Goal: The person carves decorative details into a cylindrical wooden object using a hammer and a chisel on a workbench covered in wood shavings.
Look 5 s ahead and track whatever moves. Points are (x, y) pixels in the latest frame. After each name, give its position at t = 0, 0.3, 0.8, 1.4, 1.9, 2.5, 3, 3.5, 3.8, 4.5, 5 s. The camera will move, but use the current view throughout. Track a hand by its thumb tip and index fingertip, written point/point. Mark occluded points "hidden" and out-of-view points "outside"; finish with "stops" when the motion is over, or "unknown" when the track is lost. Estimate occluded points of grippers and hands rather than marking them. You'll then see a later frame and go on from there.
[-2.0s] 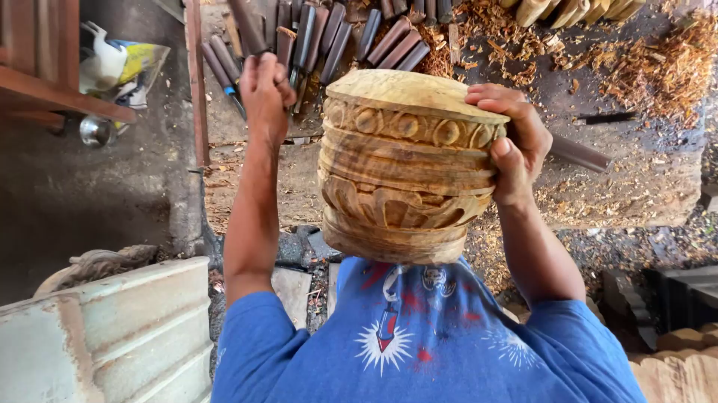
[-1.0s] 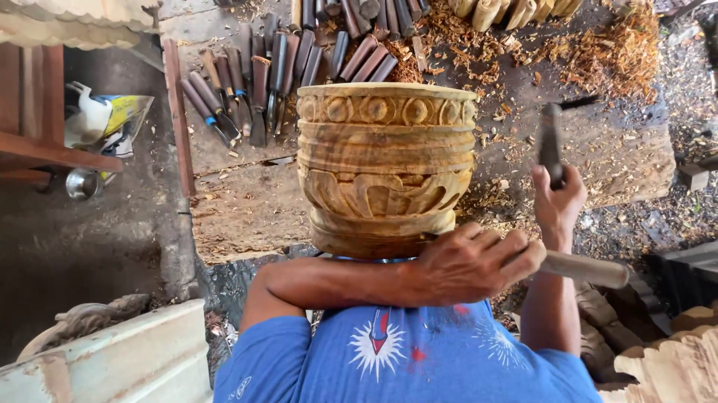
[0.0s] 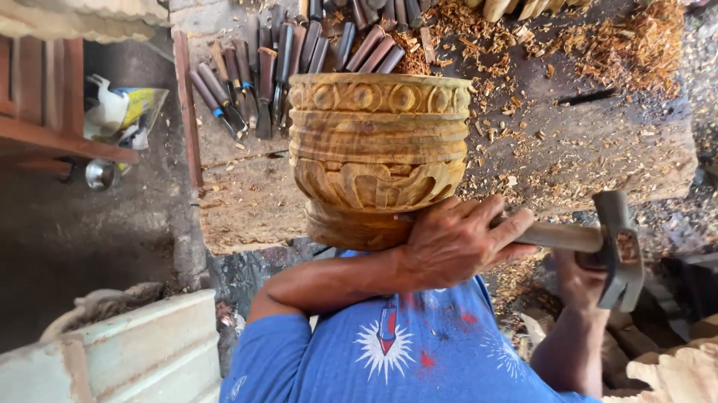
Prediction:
claw hammer: (611, 253) (681, 265) (689, 273) (685, 279) (666, 278) (701, 290) (682, 292) (590, 233) (632, 239) (607, 228) (491, 284)
brown-handled chisel: (527, 232) (532, 240) (543, 232) (541, 240) (534, 241) (525, 252) (516, 258) (538, 299) (548, 234) (200, 128) (226, 97)
left hand: (532, 262)/(530, 217) (529, 266)/(543, 219) (536, 262)/(548, 212) (536, 266)/(549, 215) (537, 274)/(543, 224) (532, 284)/(546, 231) (524, 290)/(535, 241) (532, 303)/(556, 298) (544, 246)/(553, 218) (232, 168)/(192, 133) (253, 115)/(230, 96)
right hand: (635, 235)/(649, 245) (676, 252)/(685, 254) (659, 241)/(660, 246) (665, 243)/(653, 250) (699, 254)/(691, 276) (677, 248)/(677, 254) (639, 246)/(643, 247) (541, 231)/(566, 215) (583, 234)/(602, 227) (565, 222)/(580, 227) (474, 235)/(483, 218)

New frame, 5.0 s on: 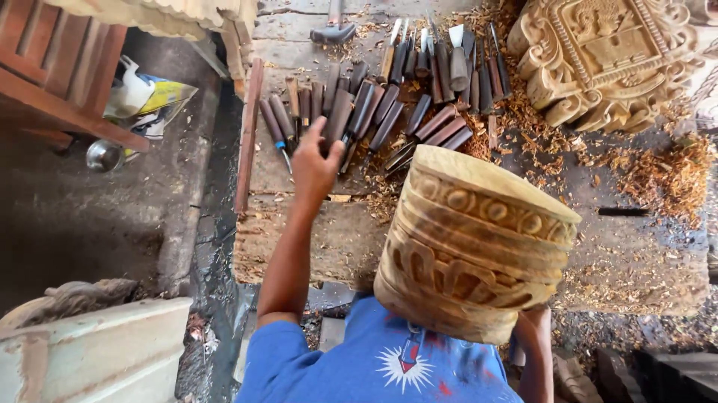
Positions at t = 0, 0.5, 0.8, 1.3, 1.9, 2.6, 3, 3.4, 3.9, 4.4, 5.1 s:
claw hammer: (517, 349) (526, 329) (531, 317) (540, 296) (626, 320) (708, 367) (715, 365) (706, 379) (710, 397) outside (654, 329)
brown-handled chisel: (333, 127) (410, 127) stops
black-handled chisel: (357, 115) (357, 115) (364, 105) (336, 70) (653, 383) (650, 336) (655, 334) (650, 351) (657, 355) (656, 368) (657, 367)
left hand: (338, 142)/(320, 118) (388, 131)/(382, 129) (359, 133)/(352, 138) (356, 89)/(341, 80) (612, 360)/(633, 346) (607, 339)/(639, 308) (607, 336)/(646, 309) (593, 338)/(640, 322) (594, 350)/(642, 330) (606, 381)/(649, 353) (610, 367)/(640, 334)
right hand: (509, 298)/(519, 283) (518, 267)/(530, 252) (516, 275)/(532, 256) (520, 282)/(536, 255) (594, 303)/(613, 297) (689, 350)/(689, 356) (717, 351)/outside (714, 354)/(699, 355) outside/(704, 373) (662, 359)/(670, 377) (604, 314)/(620, 313)

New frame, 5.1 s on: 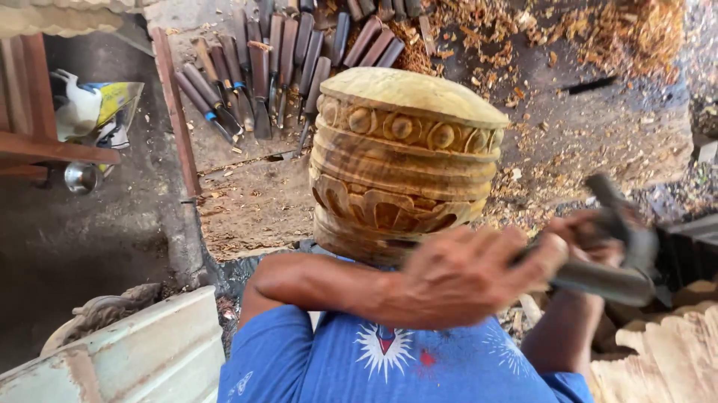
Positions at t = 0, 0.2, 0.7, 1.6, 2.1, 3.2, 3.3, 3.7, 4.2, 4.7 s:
carved wooden cylinder: (404, 166) (404, 166) (432, 197) (442, 165) stops
claw hammer: (617, 229) (526, 198) (520, 196) (669, 268) (714, 313) (714, 331) (662, 310) (669, 283) (702, 302) (670, 294)
black-handled chisel: (555, 271) (415, 143) (390, 130) (584, 266) (591, 275) (588, 281) (577, 286) (586, 315) (597, 265) (594, 287)
left hand: (537, 280)/(556, 240) (433, 165)/(409, 111) (407, 146)/(378, 102) (570, 288)/(585, 247) (572, 296)/(595, 252) (563, 301)/(588, 258) (553, 301)/(579, 261) (564, 319)/(599, 303) (572, 291)/(594, 244) (568, 307)/(590, 263)
right hand: (566, 226)/(583, 222) (494, 199)/(495, 182) (482, 188)/(476, 185) (626, 263)/(636, 255) (688, 290)/(687, 301) (657, 283)/(667, 295) (608, 270)/(621, 282) (611, 260)/(630, 275) (665, 293)/(675, 303) (673, 293)/(689, 298)

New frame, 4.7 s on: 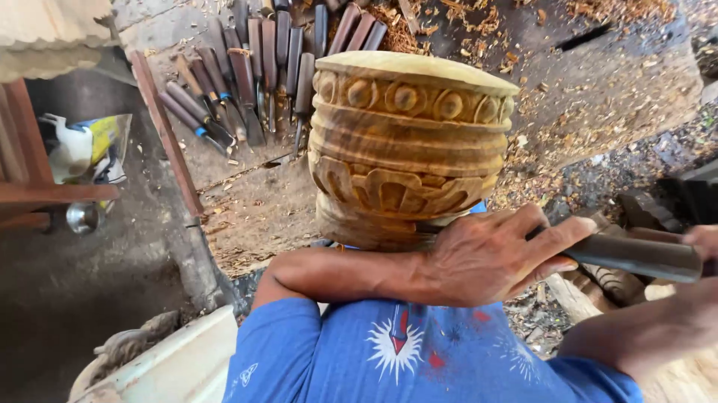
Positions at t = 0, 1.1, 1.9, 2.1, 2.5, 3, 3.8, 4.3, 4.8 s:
carved wooden cylinder: (408, 151) (408, 151) (390, 155) (405, 151) (404, 164) stops
claw hammer: (673, 240) (563, 192) (498, 101) (515, 106) (579, 135) (713, 163) outside outside outside
black-handled chisel: (589, 249) (474, 257) (266, 134) (249, 187) (607, 247) (612, 182) (610, 220) (601, 224) (599, 232)
left hand: (568, 273)/(581, 225) (442, 272)/(448, 218) (272, 158)/(272, 137) (280, 212)/(243, 184) (589, 250)/(619, 234) (595, 215)/(599, 163) (595, 247)/(603, 198) (592, 253)/(600, 205) (585, 258)/(602, 208)
right hand: (676, 238)/(693, 240) (523, 190)/(526, 170) (457, 117)/(452, 105) (469, 127)/(466, 120) (547, 143)/(557, 135) (664, 165)/(668, 161) (695, 190)/(705, 196) outside/(717, 210) outside/(709, 216)

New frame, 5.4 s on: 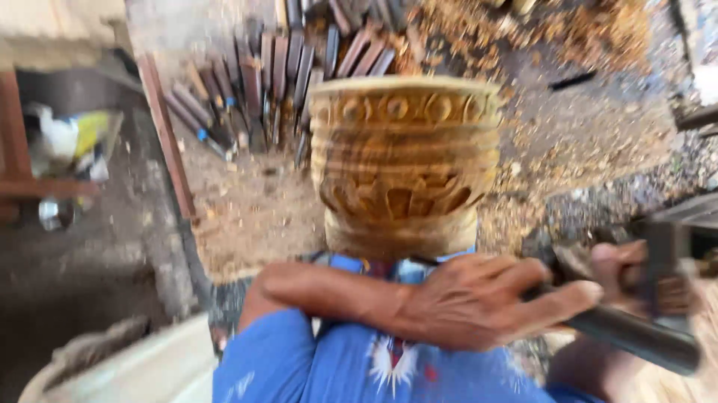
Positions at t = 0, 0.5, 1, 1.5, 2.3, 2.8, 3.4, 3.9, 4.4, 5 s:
claw hammer: (656, 272) (678, 270) (699, 262) (700, 295) (702, 307) (703, 314) (705, 319) (690, 317) (587, 213) (537, 148)
black-handled chisel: (589, 319) (578, 238) (568, 242) (558, 262) (575, 275) (564, 284) (538, 279) (523, 278) (242, 122) (292, 134)
left hand: (553, 313)/(584, 280) (565, 274)/(575, 220) (554, 274)/(567, 223) (549, 284)/(564, 241) (560, 301)/(576, 254) (541, 301)/(553, 258) (526, 302)/(534, 257) (519, 300)/(525, 251) (258, 141)/(254, 127) (296, 152)/(311, 143)
right hand: (657, 259)/(644, 258) (695, 254)/(686, 254) (684, 244)/(679, 244) (685, 259)/(683, 259) (682, 267)/(687, 268) (683, 270)/(692, 271) (685, 267)/(699, 269) (664, 271)/(683, 273) (546, 205)/(562, 197) (483, 159)/(481, 144)

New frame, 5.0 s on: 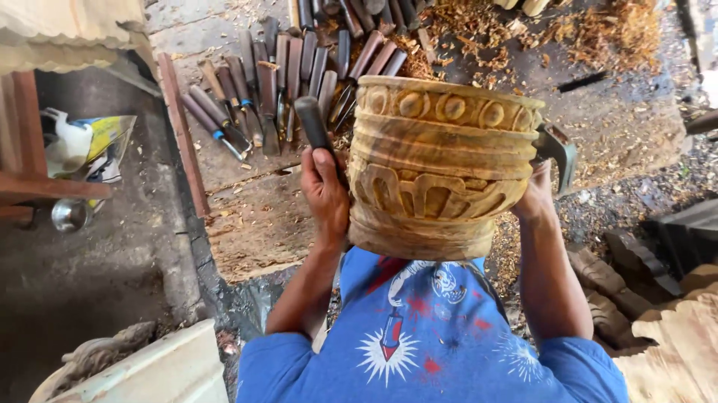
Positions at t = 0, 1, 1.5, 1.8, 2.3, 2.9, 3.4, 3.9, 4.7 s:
carved wooden cylinder: (441, 168) (404, 157) stops
claw hammer: (552, 154) (479, 135) (278, 120) (208, 151) (212, 134) (222, 156) (180, 119) (171, 118) (209, 151)
black-handled chisel: (317, 134) (279, 233) (308, 212) (311, 216) (316, 224) (323, 233) (312, 236) (323, 238) (347, 243)
left hand: (322, 152)/(335, 144) (309, 228)/(288, 212) (353, 205)/(356, 197) (359, 216)/(362, 219) (341, 213)/(353, 211) (345, 221)/(354, 216) (350, 225)/(354, 221) (349, 225)/(356, 219) (355, 230)/(368, 231)
right hand: (499, 165)/(496, 150) (488, 127)/(487, 123) (257, 165)/(226, 151) (221, 184)/(187, 184) (216, 181)/(188, 176) (210, 189)/(182, 189) (169, 195)/(148, 197) (179, 209)/(149, 205) (232, 209)/(198, 210)

